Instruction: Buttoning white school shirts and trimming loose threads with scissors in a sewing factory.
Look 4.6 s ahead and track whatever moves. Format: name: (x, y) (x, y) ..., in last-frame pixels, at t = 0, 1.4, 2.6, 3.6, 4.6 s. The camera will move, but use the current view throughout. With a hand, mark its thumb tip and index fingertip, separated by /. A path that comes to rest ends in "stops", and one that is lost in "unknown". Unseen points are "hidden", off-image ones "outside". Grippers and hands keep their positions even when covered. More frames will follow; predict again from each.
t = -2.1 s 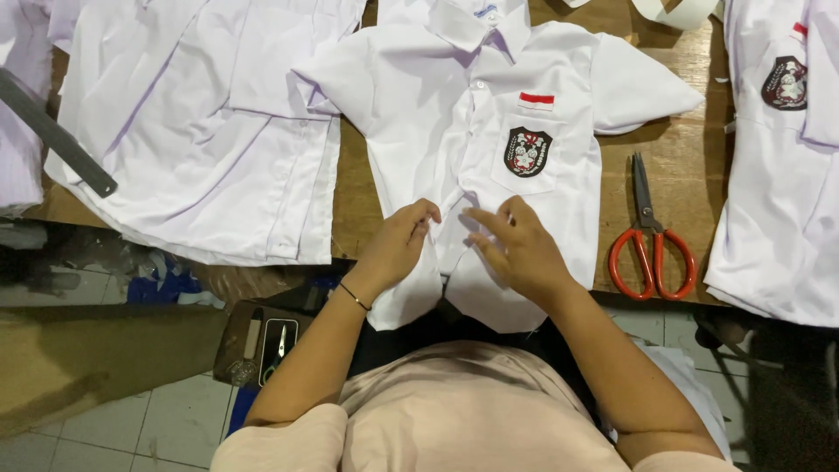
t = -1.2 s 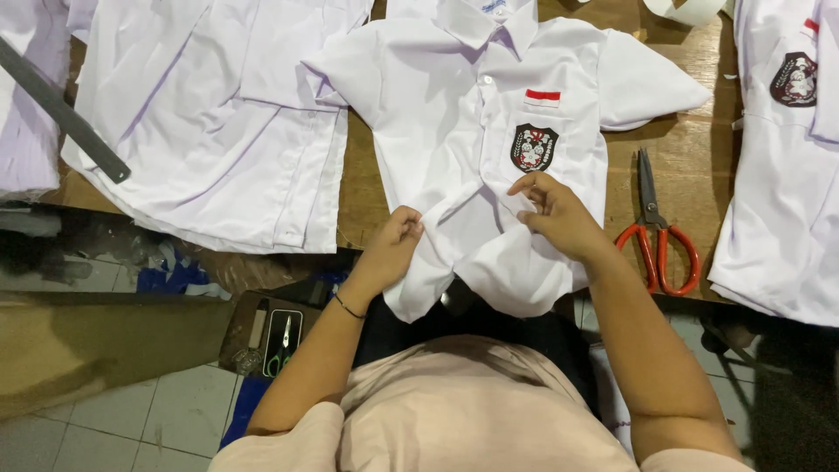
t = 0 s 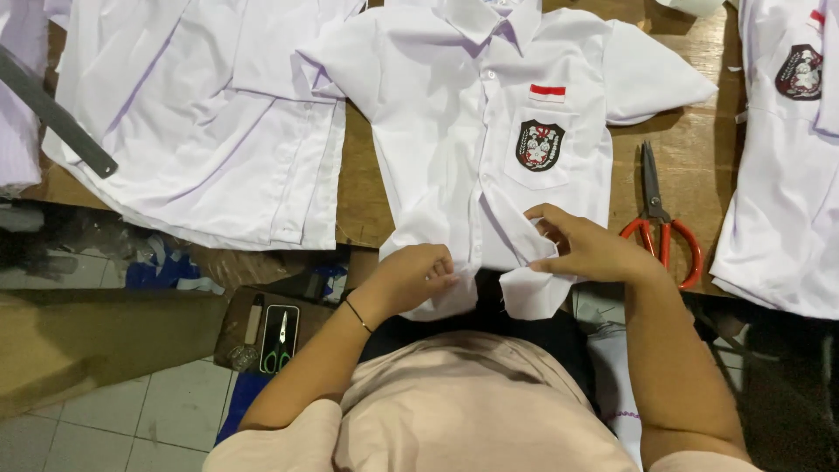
left hand: (456, 282)/(450, 274) (474, 259)/(470, 254) (468, 256)/(467, 252) (525, 305)/(527, 300) (475, 249)/(465, 237)
right hand: (541, 267)/(527, 222) (504, 260)/(518, 234) (532, 248)/(540, 243) (540, 229)/(537, 237) (501, 248)/(502, 243)

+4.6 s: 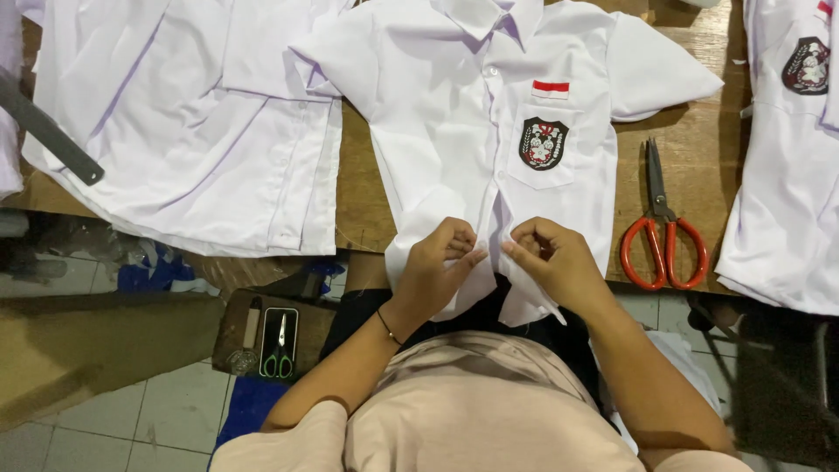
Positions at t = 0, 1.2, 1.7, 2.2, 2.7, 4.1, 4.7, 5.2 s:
left hand: (484, 252)/(473, 239) (490, 250)/(498, 235) (492, 252)/(504, 244) (494, 250)/(506, 237) (494, 250)/(493, 244) (498, 245)/(487, 242) (499, 245)/(498, 223) (508, 250)/(503, 242)
right hand: (510, 250)/(511, 244) (496, 251)/(499, 248) (498, 258)/(498, 259) (497, 254)/(501, 255) (498, 247)/(505, 246) (495, 253)/(502, 258) (505, 248)/(507, 255) (511, 248)/(513, 258)

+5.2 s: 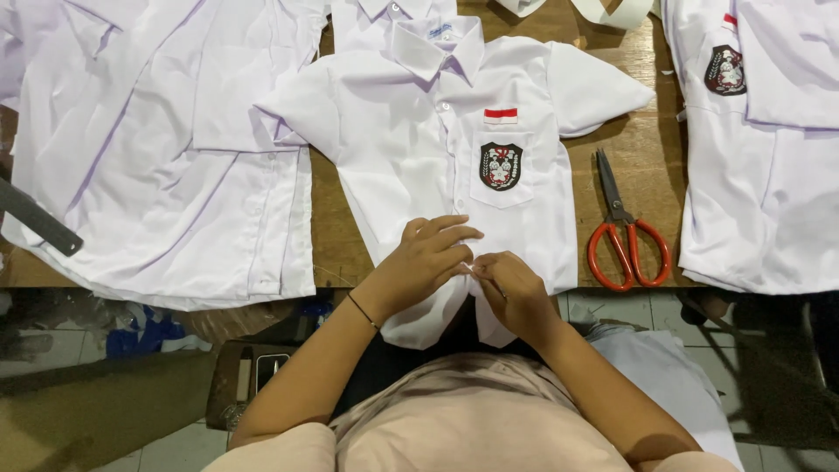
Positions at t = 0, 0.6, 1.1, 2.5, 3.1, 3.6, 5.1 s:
left hand: (471, 270)/(466, 263) (469, 254)/(469, 265) (473, 251)/(479, 257) (453, 187)/(456, 171) (445, 48)/(438, 64) (429, 41)/(431, 49) (439, 43)/(436, 57)
right hand: (473, 268)/(476, 277) (487, 263)/(488, 274) (489, 256)/(488, 260) (467, 218)/(477, 218) (463, 187)/(473, 194) (453, 189)/(471, 199) (465, 224)/(463, 223)

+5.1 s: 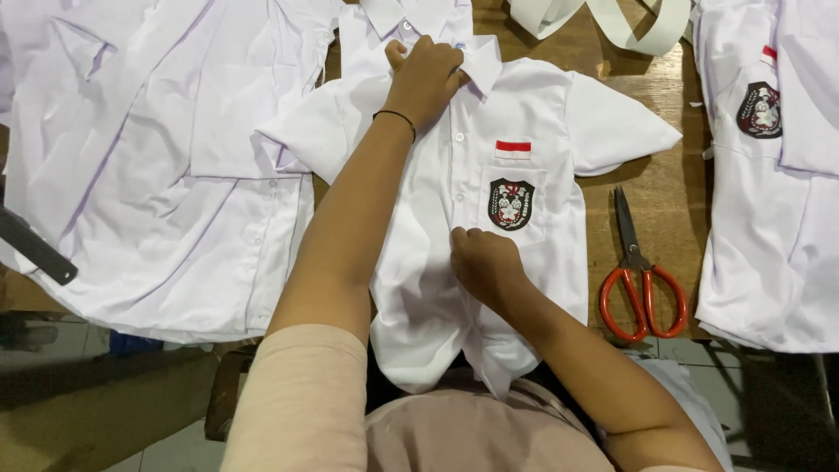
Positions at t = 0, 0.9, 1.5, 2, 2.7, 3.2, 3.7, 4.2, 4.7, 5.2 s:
white short-sleeved school shirt with badge: (467, 210) (469, 213) (467, 215) (453, 216) (453, 217) (453, 214) (452, 224) (457, 223) (460, 221) (462, 213)
left hand: (452, 70)/(449, 86) (444, 81)/(452, 87) (458, 121)/(459, 89) (431, 320)/(418, 296) (366, 305)/(363, 305) (370, 310)/(361, 296) (330, 308)/(334, 292) (361, 341)/(363, 325) (405, 67)/(400, 66) (430, 48)/(422, 39)
right hand: (472, 256)/(470, 257) (490, 291)/(479, 291) (470, 285)/(483, 305) (470, 331)/(475, 314) (499, 298)/(517, 302) (536, 301)/(561, 308) (571, 296)/(580, 309) (578, 302)/(584, 312) (519, 63)/(521, 70) (462, 41)/(466, 41)

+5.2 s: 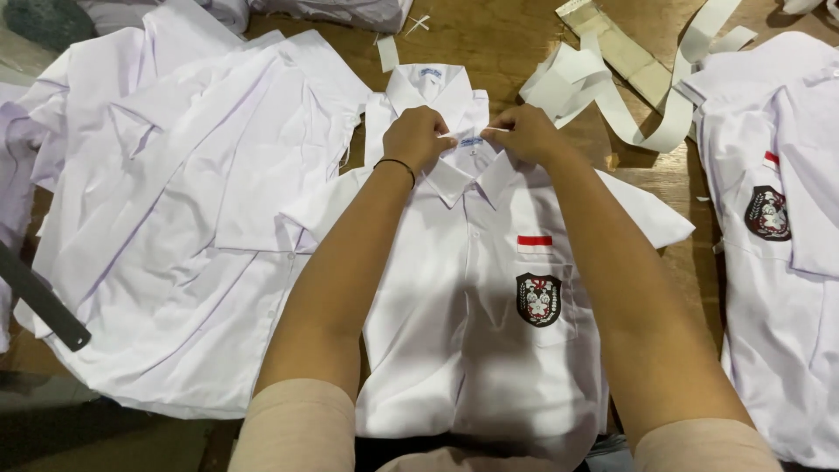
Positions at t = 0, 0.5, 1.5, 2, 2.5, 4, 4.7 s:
white short-sleeved school shirt with badge: (476, 296) (475, 293) (476, 291) (475, 292) (475, 293) (481, 321) (469, 304)
left hand: (451, 143)/(445, 135) (435, 135)/(440, 131) (454, 114)/(440, 134) (456, 114)/(412, 137) (442, 127)/(419, 149) (353, 189)/(274, 178) (462, 303)/(452, 263)
right hand: (482, 139)/(485, 137) (510, 137)/(508, 131) (518, 122)/(522, 134) (512, 124)/(525, 135) (516, 152)/(528, 156) (641, 164)/(726, 189) (471, 301)/(474, 262)

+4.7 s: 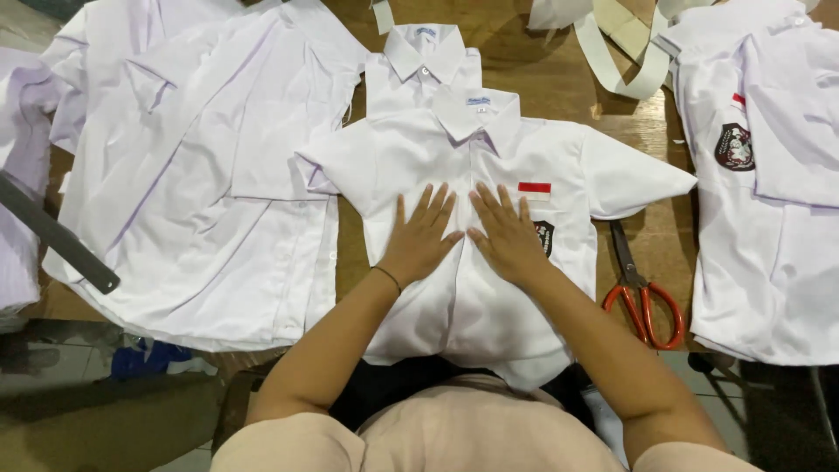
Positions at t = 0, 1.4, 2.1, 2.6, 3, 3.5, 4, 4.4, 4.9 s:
white short-sleeved school shirt with badge: (469, 233) (474, 247) (477, 259) (476, 256) (475, 261) (479, 253) (483, 231) (484, 241) (483, 243)
left hand: (463, 231)/(452, 198) (412, 363)/(416, 351) (350, 370)/(343, 359) (348, 380)/(332, 365) (559, 223)/(565, 213) (603, 161)/(606, 138) (538, 91)/(535, 90) (595, 170)/(599, 121) (596, 201)/(583, 163)
right hand: (470, 230)/(472, 197) (541, 353)/(547, 347) (613, 360)/(604, 368) (563, 382)/(559, 383) (578, 396)/(578, 394) (592, 397)/(592, 388) (619, 359)/(613, 353) (599, 395)/(611, 377) (671, 240)/(669, 223)

